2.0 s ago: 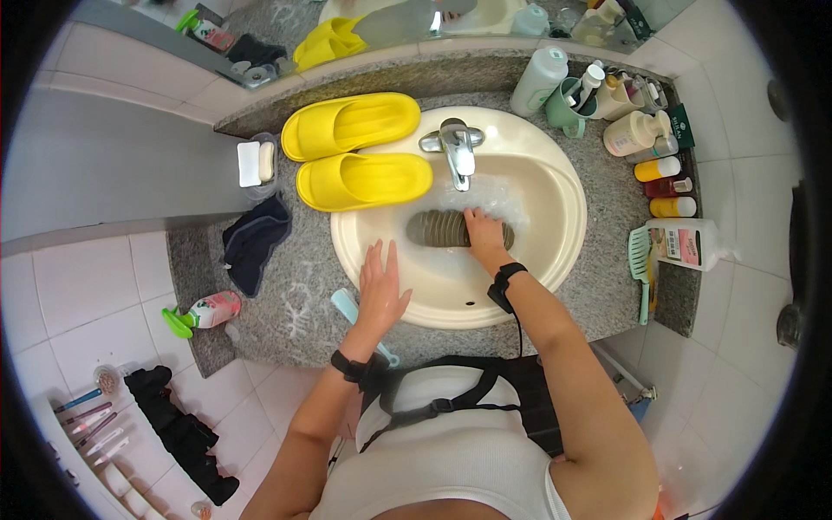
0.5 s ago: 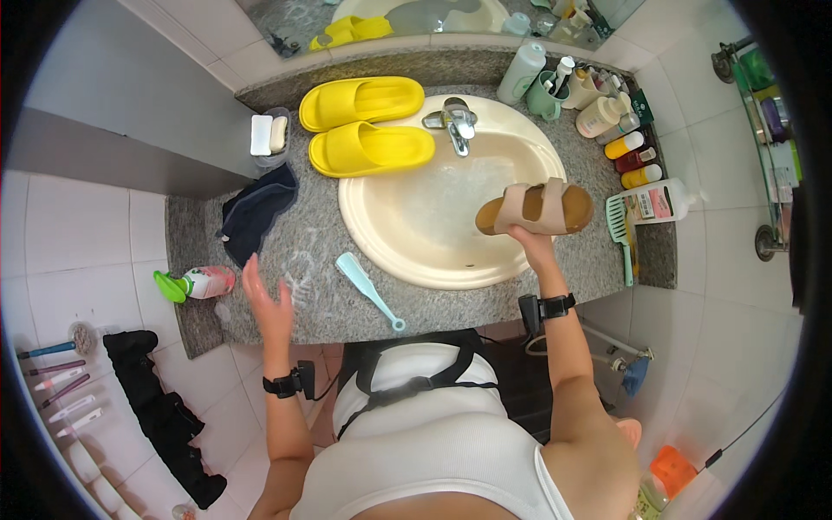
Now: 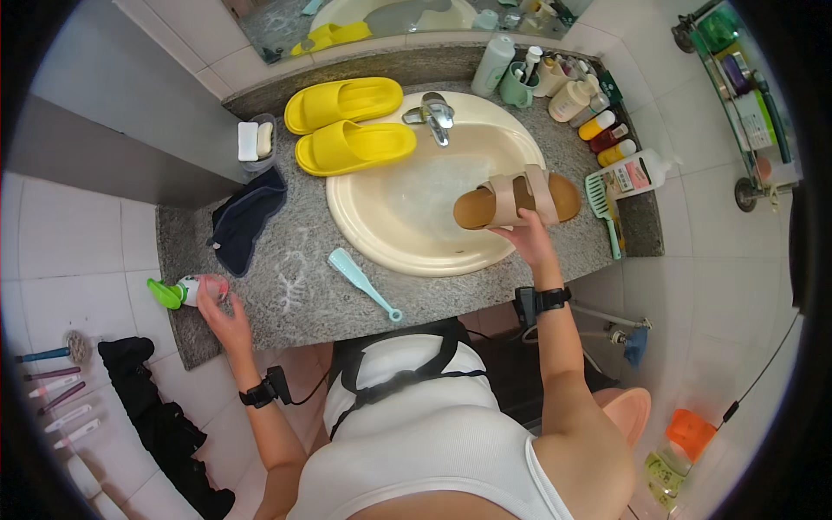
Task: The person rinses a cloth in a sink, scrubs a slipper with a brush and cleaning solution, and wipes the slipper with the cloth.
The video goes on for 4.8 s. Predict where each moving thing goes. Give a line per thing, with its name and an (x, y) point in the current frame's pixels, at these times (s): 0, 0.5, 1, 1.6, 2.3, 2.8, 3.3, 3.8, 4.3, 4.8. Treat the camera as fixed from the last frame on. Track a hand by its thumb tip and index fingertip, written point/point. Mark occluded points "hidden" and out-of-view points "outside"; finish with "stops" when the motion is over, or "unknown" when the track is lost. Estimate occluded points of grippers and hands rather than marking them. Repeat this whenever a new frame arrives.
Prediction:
brown sandal with beige straps: (517, 201) (520, 204) (527, 207) (530, 211) (522, 222) (633, 308) hidden hidden hidden hidden
light blue scrub brush: (363, 282) (363, 282) (363, 282) (363, 282) (363, 282) (363, 282) (363, 282) (363, 282) (411, 249) (554, 265)
left hand: (231, 292)/(203, 273) (222, 295)/(195, 279) (220, 288)/(194, 273) (207, 297)/(180, 281) (191, 308)/(165, 295) (222, 269)/(200, 246) (256, 257)/(241, 228) (263, 287)/(243, 261) (258, 317)/(235, 296) (263, 242)/(241, 221)
right hand: (520, 206)/(508, 191) (525, 208)/(525, 193) (534, 212)/(534, 198) (529, 214)/(537, 204) (535, 225)/(533, 220) (633, 339)/(636, 324) (617, 444)/(623, 433) (394, 296)/(394, 266) (423, 260)/(413, 264) (551, 263)/(540, 267)

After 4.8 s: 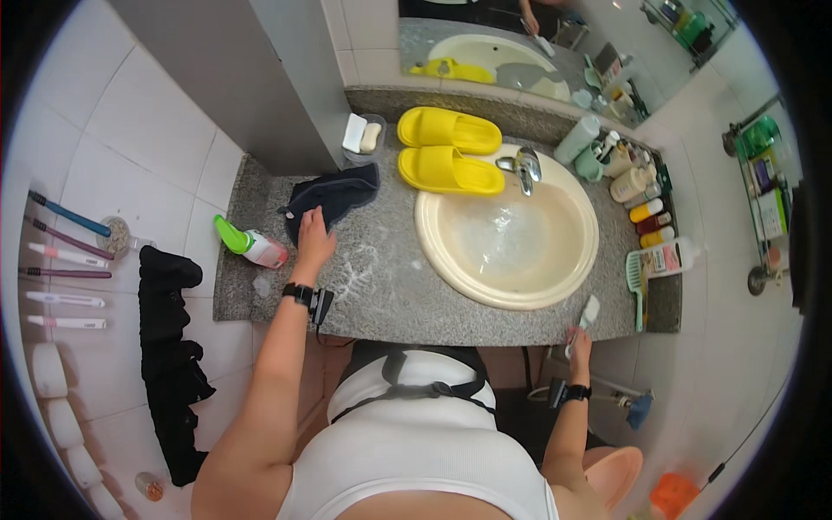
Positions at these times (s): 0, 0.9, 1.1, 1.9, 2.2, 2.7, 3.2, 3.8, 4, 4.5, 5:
dark navy cloth: (331, 198) (359, 258) (362, 269) (374, 304) (358, 297) (455, 319) (384, 296) (543, 333) (575, 315) (509, 240) (498, 244)
left hand: (332, 229)/(318, 202) (359, 303)/(363, 283) (347, 310)/(348, 287) (342, 316)/(339, 309) (311, 328)/(309, 322) (298, 315)/(298, 304) (280, 322)/(279, 310) (223, 301)/(221, 289) (199, 303)/(196, 288) (455, 270)/(460, 253) (486, 261)/(485, 250)
right hand: (580, 321)/(569, 324) (408, 266)/(396, 250) (407, 264)/(396, 254) (394, 326)/(381, 297) (366, 328)/(345, 303) (471, 342)/(451, 325) (399, 323)/(386, 303) (561, 341)/(556, 333) (590, 317)/(588, 306) (515, 237)/(516, 229) (494, 262)/(485, 248)

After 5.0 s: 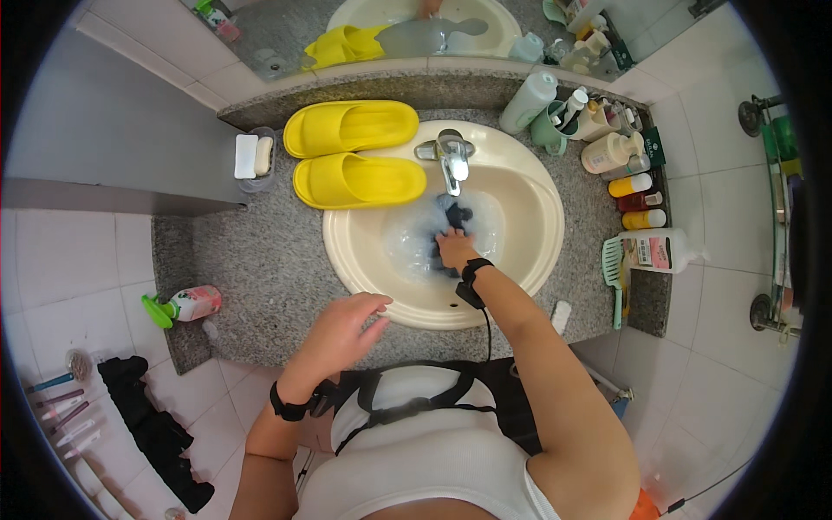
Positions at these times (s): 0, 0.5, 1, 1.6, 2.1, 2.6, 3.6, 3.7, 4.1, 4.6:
dark navy cloth: (450, 234) (439, 243) (450, 238) (434, 241) (465, 272) (478, 247) (438, 239) (438, 240) (440, 245) (416, 264)
left hand: (386, 318)/(387, 301) (391, 302)/(392, 286) (395, 300)/(395, 286) (427, 286)/(435, 253) (419, 261)/(420, 254) (392, 237)/(392, 230) (427, 266)/(424, 265) (427, 268)/(425, 267) (429, 255)/(428, 252) (428, 269)/(425, 229)
right hand: (447, 254)/(437, 238) (442, 255)/(443, 242) (425, 257)/(427, 240) (447, 268)/(442, 261) (496, 272)/(503, 269) (554, 237)/(557, 234) (455, 270)/(452, 262) (453, 274)/(450, 267) (453, 264)/(456, 251) (421, 275)/(429, 256)

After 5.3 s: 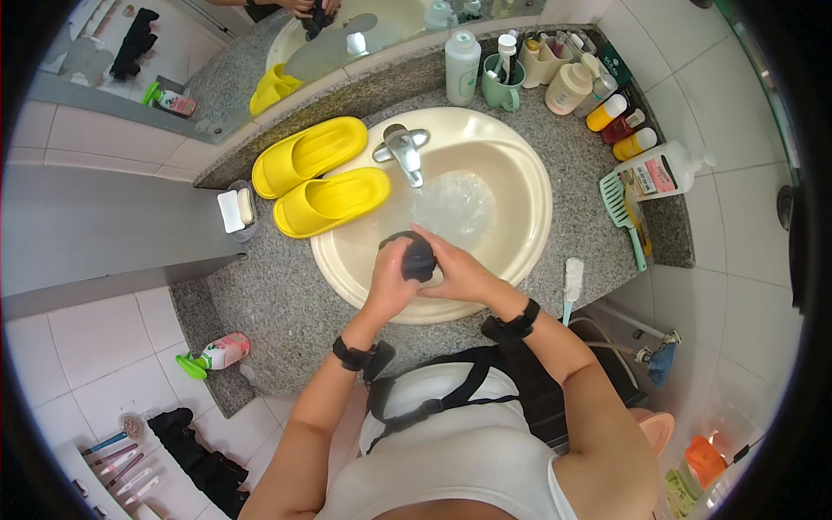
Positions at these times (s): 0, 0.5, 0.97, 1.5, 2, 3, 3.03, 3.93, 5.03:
dark navy cloth: (415, 256) (420, 248) (431, 273) (409, 252) (415, 255) (421, 264) (421, 265) (398, 233) (440, 225)
left hand: (410, 266)/(409, 241) (423, 259)/(411, 223) (414, 260)/(424, 245) (399, 252)/(401, 246) (404, 259)/(402, 236) (404, 262)/(396, 241) (403, 260)/(394, 240) (408, 262)/(403, 252) (413, 254)/(415, 250)
right hand: (428, 268)/(418, 231) (431, 256)/(419, 226) (422, 276)/(408, 271) (411, 260)/(414, 252) (416, 261)/(423, 248) (426, 275)/(431, 250) (426, 275)/(431, 251) (426, 267)/(415, 256) (452, 227)/(444, 222)

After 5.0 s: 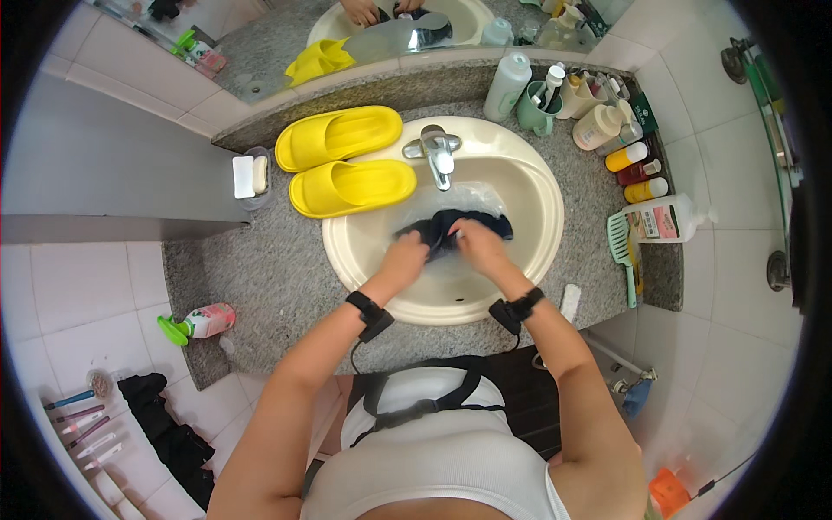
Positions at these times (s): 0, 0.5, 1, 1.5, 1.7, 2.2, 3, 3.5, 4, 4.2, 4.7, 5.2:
dark navy cloth: (451, 230) (458, 235) (457, 244) (425, 249) (420, 268) (428, 258) (432, 254) (429, 263) (419, 262) (422, 263) (422, 272) (413, 265)
left hand: (419, 254)/(421, 251) (428, 264)/(427, 264) (420, 260)/(419, 260) (418, 272)/(415, 230) (418, 257)/(416, 229) (407, 260)/(413, 241) (417, 253)/(418, 239) (412, 253)/(425, 239) (419, 267)/(419, 260) (412, 265)/(413, 256) (411, 261)/(417, 257) (408, 262)/(404, 261)
right hand: (463, 234)/(456, 228) (452, 261)/(452, 250) (463, 268)/(458, 255) (427, 261)/(419, 246) (426, 269)/(419, 252) (461, 272)/(460, 237) (443, 245)/(439, 232) (419, 279)/(419, 264) (432, 261)/(429, 252) (426, 268)/(430, 253) (419, 295)/(416, 286) (426, 265)/(424, 260)

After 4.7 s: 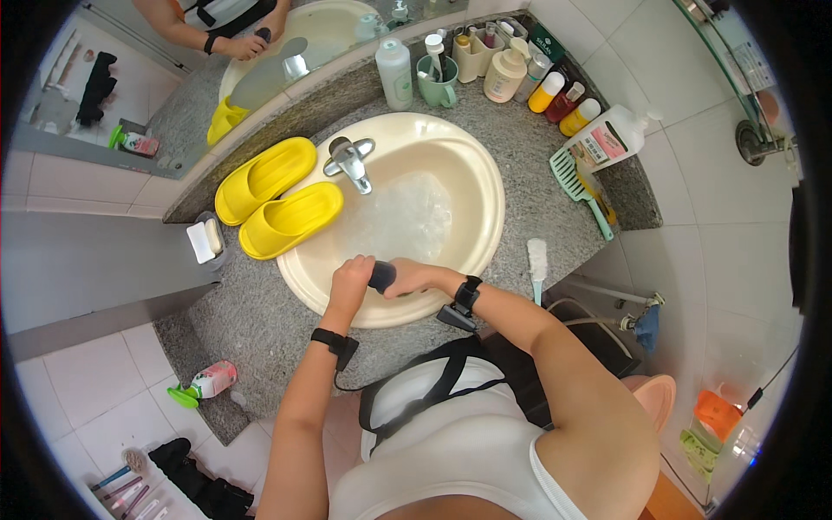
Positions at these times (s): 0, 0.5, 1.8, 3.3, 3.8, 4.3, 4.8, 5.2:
dark navy cloth: (382, 276) (375, 271) (525, 195) (536, 201) stops
yellow slipper: (290, 220) (290, 220) (290, 220) (290, 220) (290, 220) (290, 220) (297, 233) (278, 338)
left hand: (369, 269)/(372, 263) (369, 270)/(365, 270) (361, 297)/(369, 265) (296, 288)/(300, 270) (289, 320)/(287, 305) (233, 386)/(211, 367) (253, 416)/(241, 405) (289, 343)/(258, 338)
right hand: (386, 298)/(382, 291) (385, 268)/(382, 264) (529, 214)/(550, 184) (587, 457)/(585, 480) (613, 446)/(627, 467) (446, 285)/(441, 264) (295, 243)/(297, 228) (311, 363)/(294, 352)

